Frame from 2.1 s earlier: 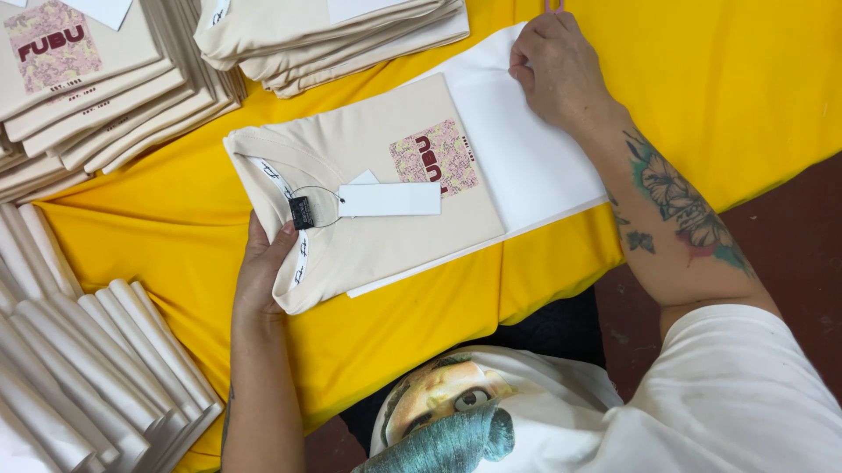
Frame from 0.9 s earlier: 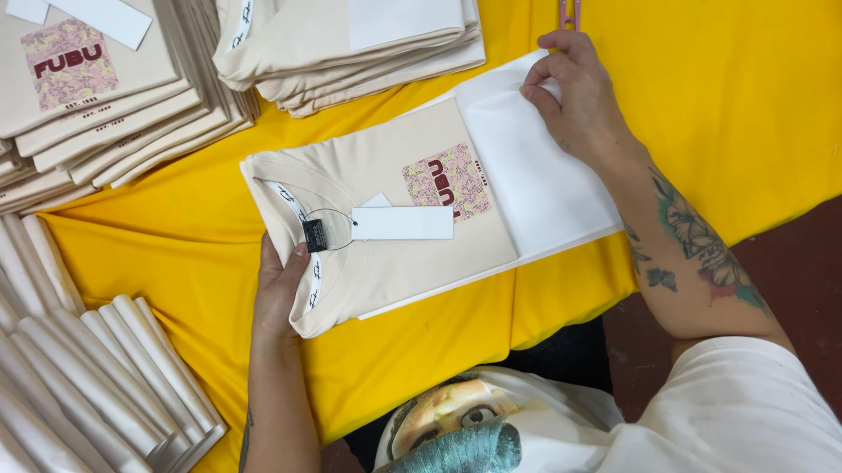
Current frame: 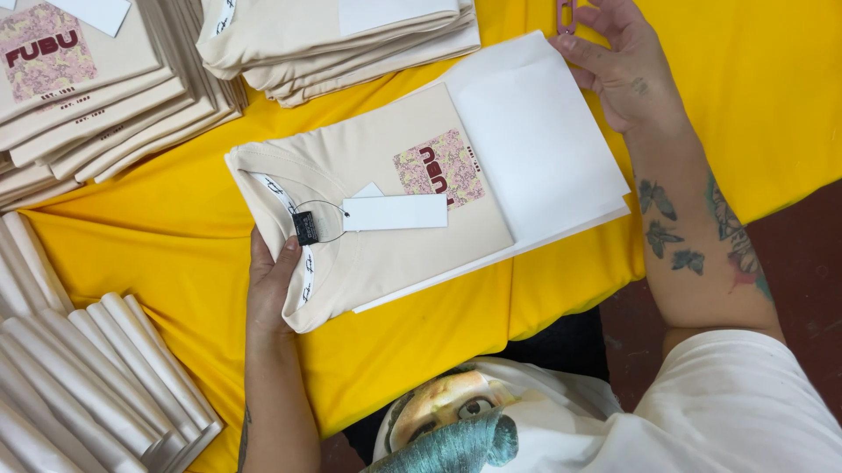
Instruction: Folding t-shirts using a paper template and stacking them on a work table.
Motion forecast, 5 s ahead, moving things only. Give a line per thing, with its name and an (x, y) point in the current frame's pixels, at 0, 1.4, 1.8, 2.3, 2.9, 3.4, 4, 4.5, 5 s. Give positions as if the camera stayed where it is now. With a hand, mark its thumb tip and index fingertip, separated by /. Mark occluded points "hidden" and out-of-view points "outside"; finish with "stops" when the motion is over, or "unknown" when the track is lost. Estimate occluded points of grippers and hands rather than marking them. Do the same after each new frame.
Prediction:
folded cream FUBU t-shirt: (371, 204) (380, 223) (373, 227) (378, 202) (345, 200) outside outside outside outside
white paper sheet: (526, 151) (448, 173) (435, 178) (439, 165) (405, 145) outside outside outside outside
left hand: (291, 238)/(275, 209) (347, 212)/(353, 196) (317, 200)/(323, 187) (292, 250)/(251, 230) (198, 269)/(229, 235) (253, 263)/(266, 245) (271, 266)/(277, 248) (275, 265)/(284, 248) (279, 264)/(286, 246)
right hand: (560, 39)/outside (460, 188)/(442, 124) (435, 186)/(417, 138) (474, 159)/(468, 136) (433, 204)/(417, 170) outside outside (105, 122)/(113, 100) (4, 46)/(52, 40)

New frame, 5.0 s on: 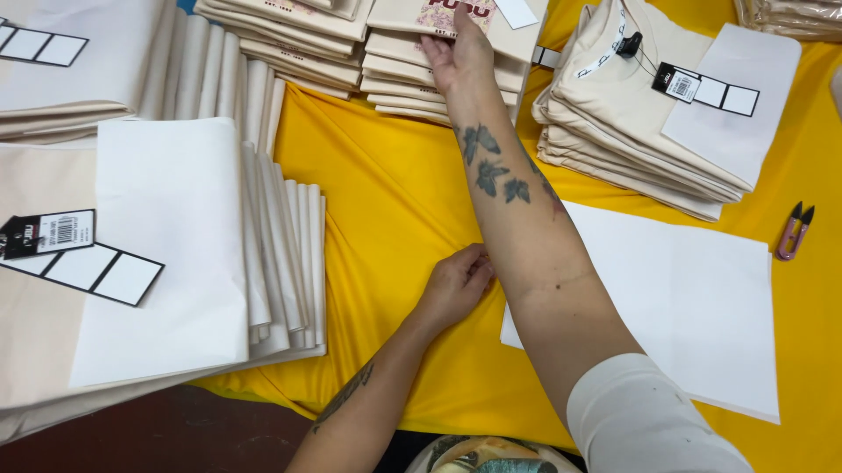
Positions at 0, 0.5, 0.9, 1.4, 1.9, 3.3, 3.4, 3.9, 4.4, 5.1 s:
folded cream FUBU t-shirt: (454, 18) (482, 167) (568, 274) (574, 274) (573, 276) (583, 279) (587, 282) (580, 279) (595, 202) (667, 94)
white paper sheet: (645, 302) (645, 302) (645, 302) (688, 312) (685, 314) (636, 290) (645, 290) (647, 282) (687, 232) (744, 118)
left hand: (490, 265)/(497, 255) (445, 220)/(463, 209) (474, 241)/(485, 236) (531, 278)/(515, 241) (531, 279)/(513, 244) (589, 247)/(591, 226) (611, 289)/(614, 254) (507, 264)/(488, 225) (440, 218)/(454, 209) (484, 241)/(486, 224)
right hand: (457, 11)/(458, 21) (540, 234)/(537, 209) (672, 303)/(651, 279) (727, 273)/(744, 259) (741, 264)/(739, 268) (641, 280)/(642, 250) (676, 276)/(681, 248) (655, 304)/(639, 279) (678, 272)/(670, 236) (749, 127)/(749, 100)

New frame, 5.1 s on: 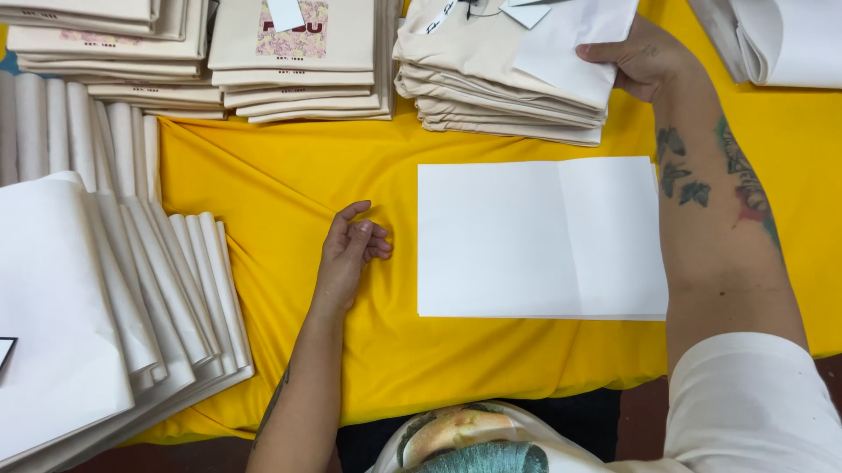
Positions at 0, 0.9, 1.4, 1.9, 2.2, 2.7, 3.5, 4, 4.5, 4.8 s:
folded cream FUBU t-shirt: (292, 26) (292, 26) (292, 26) (292, 26) (292, 26) (292, 26) (278, 35) (443, 238) (475, 228) (475, 232)
white paper sheet: (542, 239) (542, 239) (542, 239) (542, 239) (542, 239) (542, 239) (542, 239) (542, 239) (542, 239) (605, 245)
left hand: (366, 225)/(369, 208) (370, 224)/(381, 215) (329, 257)/(339, 239) (351, 246)/(358, 236) (383, 238)/(390, 227) (396, 233)/(398, 219) (352, 210)/(373, 200) (291, 217)/(362, 221) (396, 259)/(383, 230) (398, 268)/(390, 238)
right hand: (574, 50)/(573, 24) (461, 216)/(435, 183) (587, 242)/(579, 216) (577, 252)/(575, 225) (390, 208)/(373, 171) (251, 267)/(211, 242) (323, 90)/(269, 75) (532, 267)/(506, 257) (568, 219)/(568, 211) (603, 200)/(631, 168)

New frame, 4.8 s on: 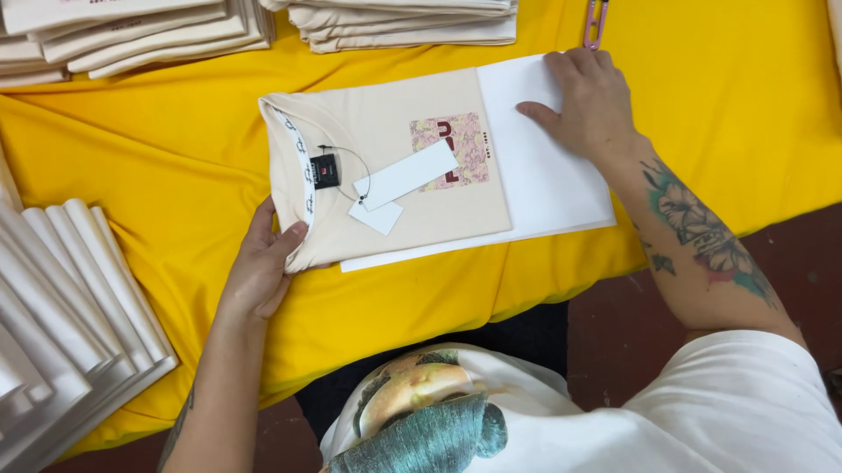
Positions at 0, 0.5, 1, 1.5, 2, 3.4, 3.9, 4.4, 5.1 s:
folded cream FUBU t-shirt: (388, 168) (391, 173) (391, 174) (395, 173) (388, 174) outside outside outside outside
folded cream FUBU t-shirt: (112, 8) (112, 8) (112, 8) (112, 8) (112, 8) (112, 8) (112, 8) (112, 8) outside
white paper sheet: (533, 158) (539, 155) (547, 147) (538, 145) (458, 179) outside outside outside outside
left hand: (300, 224)/(291, 192) (310, 236)/(296, 204) (308, 238)/(291, 207) (379, 220)/(385, 176) (351, 181)/(340, 148) (226, 204)/(228, 186) (252, 209)/(257, 190) (266, 218)/(273, 198) (267, 218)/(270, 198)
right hand: (522, 107)/(548, 63) (555, 92)/(558, 89) (563, 70)/(566, 68) (599, 41)/(594, 14) (472, 141)/(472, 77) outside outside (235, 13)/outside outside

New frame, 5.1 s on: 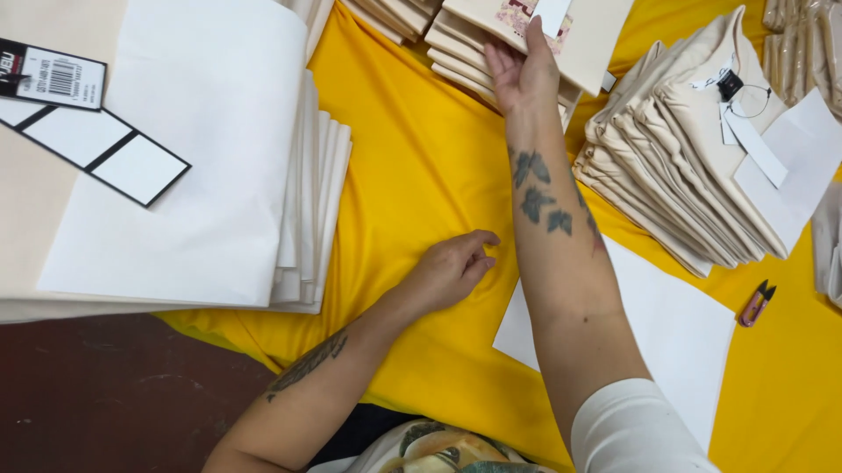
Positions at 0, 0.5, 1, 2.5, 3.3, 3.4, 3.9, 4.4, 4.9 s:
folded cream FUBU t-shirt: (539, 24) (539, 196) (581, 307) (595, 302) (586, 301) (584, 303) (597, 305) (586, 306) (567, 294)
white paper sheet: (618, 335) (618, 335) (618, 335) (671, 360) (684, 362) (681, 363) (721, 371) (636, 327) (628, 323)
left hand: (489, 259)/(496, 244) (432, 193)/(456, 192) (530, 274)/(527, 237) (565, 300)/(585, 283) (569, 303)/(585, 289) (569, 302)/(584, 290) (587, 268)/(594, 260) (601, 317)/(617, 282) (547, 236)/(522, 201)
right hand: (534, 22)/(527, 29) (577, 257)/(566, 237) (689, 333)/(689, 314) (715, 333)/(736, 318) (727, 340)/(759, 331) (726, 341)/(757, 334) (787, 335)/(768, 324) (685, 338)/(710, 314) (620, 375)/(615, 338)

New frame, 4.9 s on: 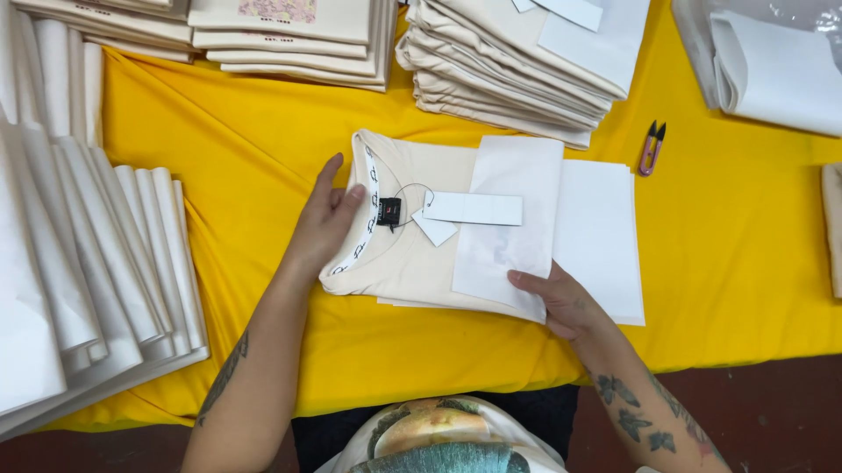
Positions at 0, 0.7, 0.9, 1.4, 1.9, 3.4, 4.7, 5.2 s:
folded cream FUBU t-shirt: (441, 223) outside outside outside stops
folded cream FUBU t-shirt: (282, 13) (282, 13) (282, 13) (282, 13) outside (485, 229) (495, 226) (494, 233)
white paper sheet: (510, 223) outside outside outside stops
left hand: (360, 182)/(341, 158) (318, 170)/(337, 161) (324, 171)/(342, 163) (350, 186)/(357, 174) (350, 189)/(357, 177) (416, 196)/(415, 173) (423, 196)/(421, 180) (418, 200)/(414, 185)
right hand: (508, 276)/(504, 243) outside (596, 1)/outside (492, 18)/outside (306, 15)/(307, 30) (590, 202)/(590, 179) (629, 194)/(629, 194) (629, 197)/(630, 196)

